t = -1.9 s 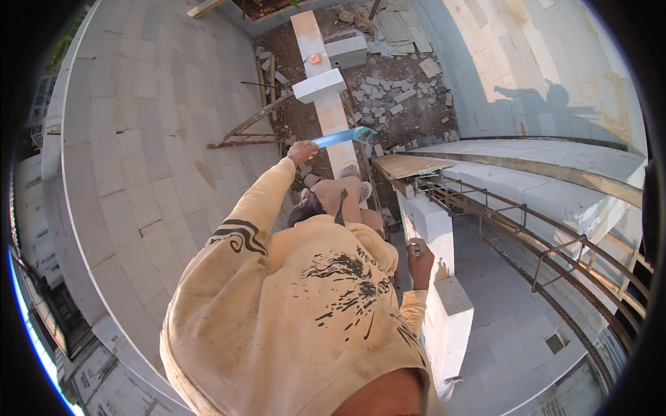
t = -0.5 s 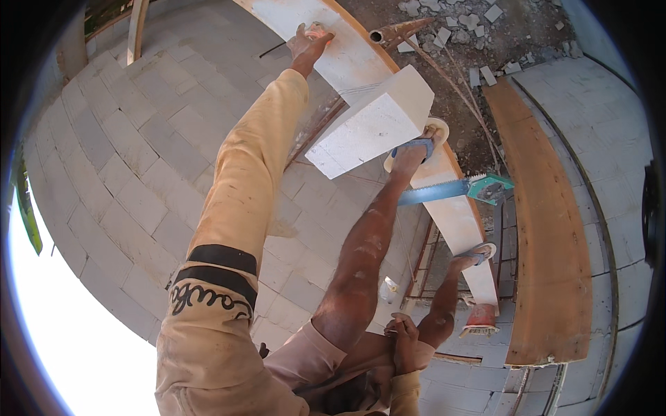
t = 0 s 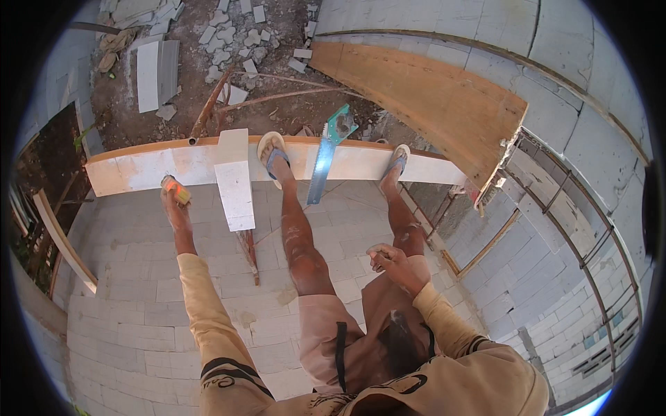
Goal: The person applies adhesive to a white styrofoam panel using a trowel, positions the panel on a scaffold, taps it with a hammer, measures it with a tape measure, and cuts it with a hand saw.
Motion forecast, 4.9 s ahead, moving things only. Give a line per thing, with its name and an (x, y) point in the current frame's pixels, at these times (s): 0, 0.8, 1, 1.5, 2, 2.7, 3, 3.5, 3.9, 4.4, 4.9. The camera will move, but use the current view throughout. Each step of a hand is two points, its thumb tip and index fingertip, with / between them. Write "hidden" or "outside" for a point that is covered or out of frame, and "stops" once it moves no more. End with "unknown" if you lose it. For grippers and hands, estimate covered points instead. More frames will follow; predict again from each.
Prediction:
orange and yellow tape measure: (178, 192) (532, 373) (543, 370) (552, 349) (559, 319) (550, 327) (553, 327) (567, 328) stops
left hand: (175, 185)/(173, 179) (480, 281)/(474, 263) (477, 262)/(473, 243) (510, 235)/(497, 209) (521, 207)/(510, 187) (516, 222)/(508, 195) (517, 215)/(505, 193) (544, 221)/(541, 185) stops
right hand: (373, 253)/(369, 255) (496, 282)/(492, 277) (545, 262)/(545, 259) (555, 209)/(548, 201) (557, 206)/(549, 199) (556, 205)/(548, 198) (557, 206)/(550, 199) stops

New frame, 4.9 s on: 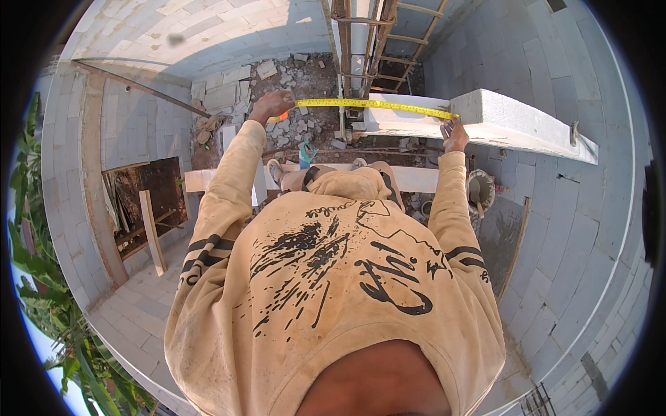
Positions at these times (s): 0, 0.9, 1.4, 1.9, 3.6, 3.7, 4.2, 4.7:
orange and yellow tape measure: (280, 116) (280, 116) (281, 115) (280, 116) (284, 190) (283, 192) (256, 222) (261, 210)
left hand: (293, 105)/(291, 96) (293, 104)/(292, 98) (292, 105)/(290, 98) (293, 104)/(291, 98) (286, 183)/(283, 177) (283, 184)/(280, 178) (250, 216)/(254, 216) (253, 204)/(257, 206)
right hand: (453, 115)/(451, 117) (454, 115)/(451, 116) (453, 114)/(451, 116) (453, 114)/(450, 116) (299, 150)/(303, 153) (294, 153)/(298, 155) (274, 152)/(280, 152) (246, 168)/(258, 161)

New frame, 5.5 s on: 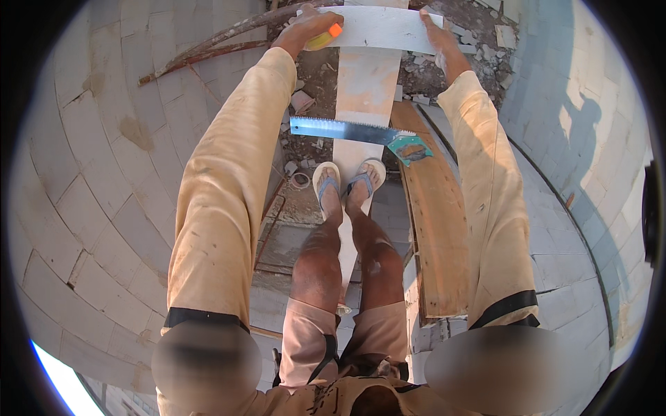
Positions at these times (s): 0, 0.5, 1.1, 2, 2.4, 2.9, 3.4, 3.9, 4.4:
orange and yellow tape measure: (325, 36) (316, 113) (323, 137) (329, 152) (296, 132) (297, 126) (300, 122) (290, 94) (295, 61)
white foam-like block: (380, 28) (369, 67) (373, 81) stops
left hand: (346, 25)/(322, 16) (328, 105)/(305, 72) (331, 135)/(320, 95) (341, 143)/(339, 130) (315, 116)/(311, 114) (316, 115)/(312, 111) (320, 114)/(318, 107) (315, 80)/(309, 70) (313, 50)/(313, 38)
right hand: (423, 16)/(434, 22) (430, 75)/(432, 67) (427, 92)/(437, 78) (365, 141)/(369, 134) (431, 115)/(436, 114) (434, 120)/(434, 113) (437, 119)/(436, 113) (436, 88)/(436, 83) (438, 59)/(440, 55)

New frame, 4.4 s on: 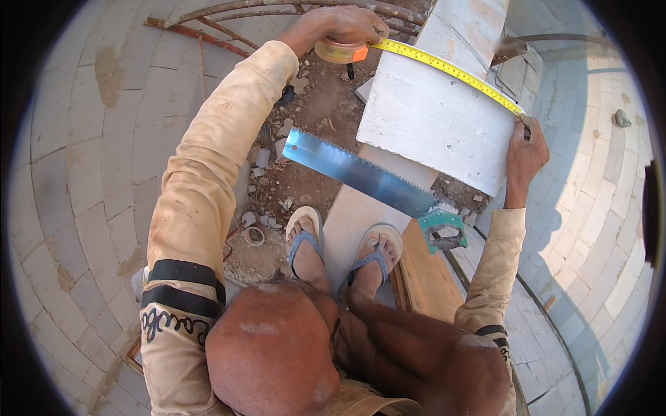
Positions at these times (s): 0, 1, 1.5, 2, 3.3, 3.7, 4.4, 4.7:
orange and yellow tape measure: (342, 51) (336, 43) (334, 41) (339, 42) (329, 78) (317, 107) (307, 139) (291, 184)
left hand: (377, 44)/(379, 36) (378, 33)/(370, 36) (377, 36)/(366, 43) (375, 37)/(373, 38) (367, 74)/(363, 73) (360, 101)/(356, 104) (349, 131)/(347, 134) (349, 156)/(342, 157)
right hand: (520, 122)/(523, 117) (519, 110)/(523, 110) (517, 107)/(522, 108) (520, 109)/(521, 104) (512, 145)/(514, 140) (504, 165)/(506, 163) (489, 201)/(491, 196) (491, 207)/(495, 204)

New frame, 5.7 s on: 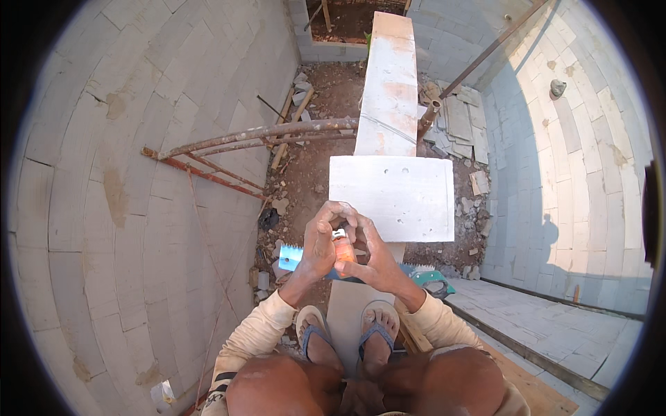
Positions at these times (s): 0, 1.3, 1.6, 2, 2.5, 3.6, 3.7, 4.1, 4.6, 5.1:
hand saw with blue blade and teal handle: (401, 276) (401, 276) (401, 276) (395, 269) (437, 349) outside outside outside hidden hidden
orange and yellow tape measure: (342, 250) (407, 118) stops
white foam-like block: (392, 198) (391, 199) (386, 205) (384, 208) (386, 211) (360, 282) (360, 284) (361, 286) (370, 289) (370, 289)
left hand: (323, 225)/(354, 212) (414, 175)/(406, 148) (426, 184)/(410, 151) (420, 186)/(406, 154) (419, 193)/(407, 160) (392, 275)/(391, 243) (392, 275)/(390, 243) (394, 282)/(394, 250) (401, 355)/(385, 308) (493, 400)/(457, 364)
right hand: (337, 268)/(346, 218) (455, 245)/(458, 245) (414, 310)/(429, 301) (409, 312)/(418, 304) outside outside outside outside unknown

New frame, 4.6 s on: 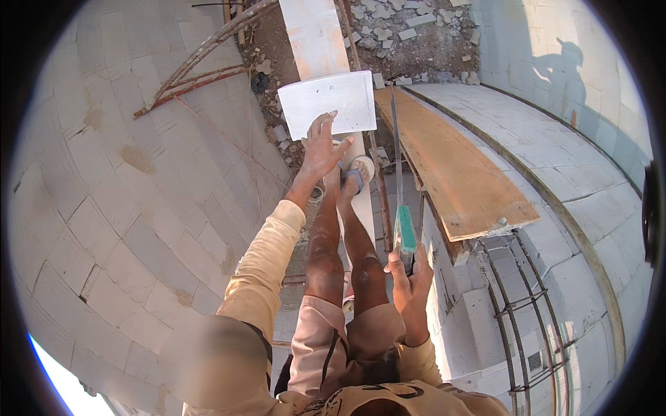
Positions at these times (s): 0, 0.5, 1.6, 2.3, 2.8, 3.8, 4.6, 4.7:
hand saw with blue blade and teal handle: (400, 182) (394, 137) (367, 108) (370, 113) (368, 106) (370, 110) hidden hidden
left hand: (351, 140)/(332, 113) (352, 147)/(339, 130) (412, 145)/(407, 136) (414, 149)/(409, 136) (417, 149)/(414, 140) (424, 136)/(417, 140) (399, 88)/(399, 95) (393, 80)/(394, 88)
right hand: (393, 253)/(400, 240) (402, 205)/(408, 188) (369, 175)/(383, 161) (375, 174)/(387, 161) (382, 167)/(384, 160) (386, 158)/(386, 156) (376, 112)/(375, 118) (370, 104)/(372, 109)

